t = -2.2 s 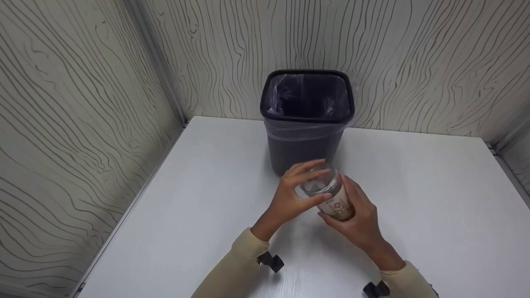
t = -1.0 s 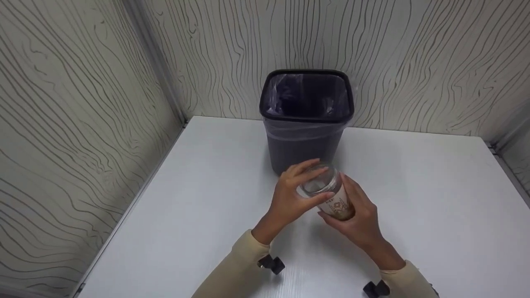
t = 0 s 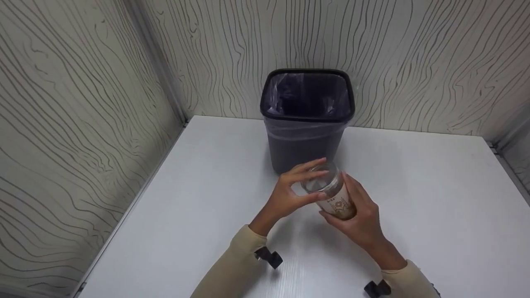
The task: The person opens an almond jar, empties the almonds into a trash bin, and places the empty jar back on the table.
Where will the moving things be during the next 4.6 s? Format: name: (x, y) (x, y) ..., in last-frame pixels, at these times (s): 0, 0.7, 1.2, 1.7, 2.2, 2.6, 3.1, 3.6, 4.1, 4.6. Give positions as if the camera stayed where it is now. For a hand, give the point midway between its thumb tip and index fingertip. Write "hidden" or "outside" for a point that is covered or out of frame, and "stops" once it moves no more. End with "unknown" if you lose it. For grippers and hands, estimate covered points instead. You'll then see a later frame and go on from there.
clear round plastic lid: (321, 177) (322, 178) (321, 177) (320, 176) (320, 175) (322, 173) (320, 170) (313, 166) (305, 169) (302, 171)
left hand: (332, 190) (333, 191) (332, 190) (332, 189) (331, 188) (332, 183) (324, 174) (319, 170) (312, 170) (307, 171)

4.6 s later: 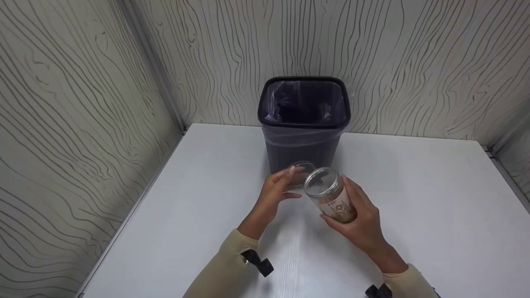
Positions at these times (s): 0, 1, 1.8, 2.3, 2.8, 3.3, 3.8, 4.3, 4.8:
clear round plastic lid: (300, 177) (296, 179) (294, 183) (293, 188) (293, 194) (293, 201) (295, 208) (299, 215) (299, 217)
left hand: (305, 177) (299, 177) (298, 179) (296, 183) (299, 189) (299, 195) (301, 201) (302, 206) (302, 208)

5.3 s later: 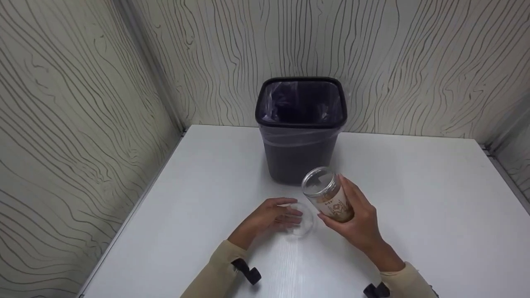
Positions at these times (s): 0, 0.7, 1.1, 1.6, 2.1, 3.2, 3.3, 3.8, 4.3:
left hand: (301, 212) (298, 210) (295, 209) (290, 208) (287, 207) (285, 206) (286, 206) (280, 191) (268, 167)

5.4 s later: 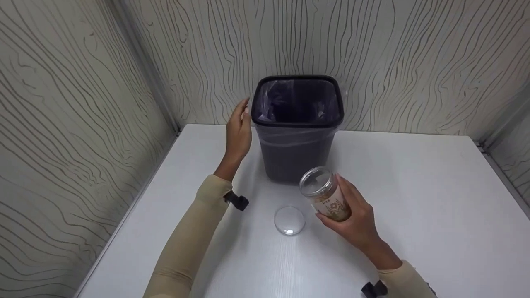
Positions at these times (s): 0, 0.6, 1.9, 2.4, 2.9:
clear almond jar with label: (325, 195) (326, 195) (336, 181) (341, 170) (342, 161)
left hand: (254, 110) (265, 108) stops
right hand: (333, 202) (334, 202) (344, 190) (350, 179) (351, 170)

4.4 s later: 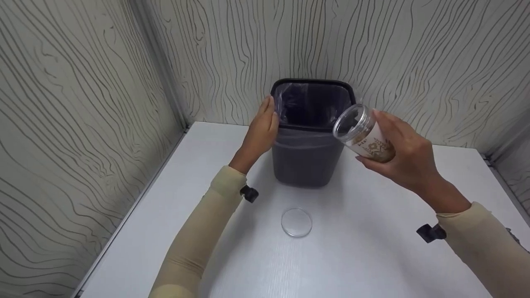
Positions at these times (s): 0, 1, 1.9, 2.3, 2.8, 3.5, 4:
clear almond jar with label: (364, 134) (366, 117) (368, 110) (367, 109) (367, 108) (366, 104) (366, 102)
right hand: (372, 144) (375, 126) (377, 119) (376, 118) (375, 116) (373, 112) (372, 112)

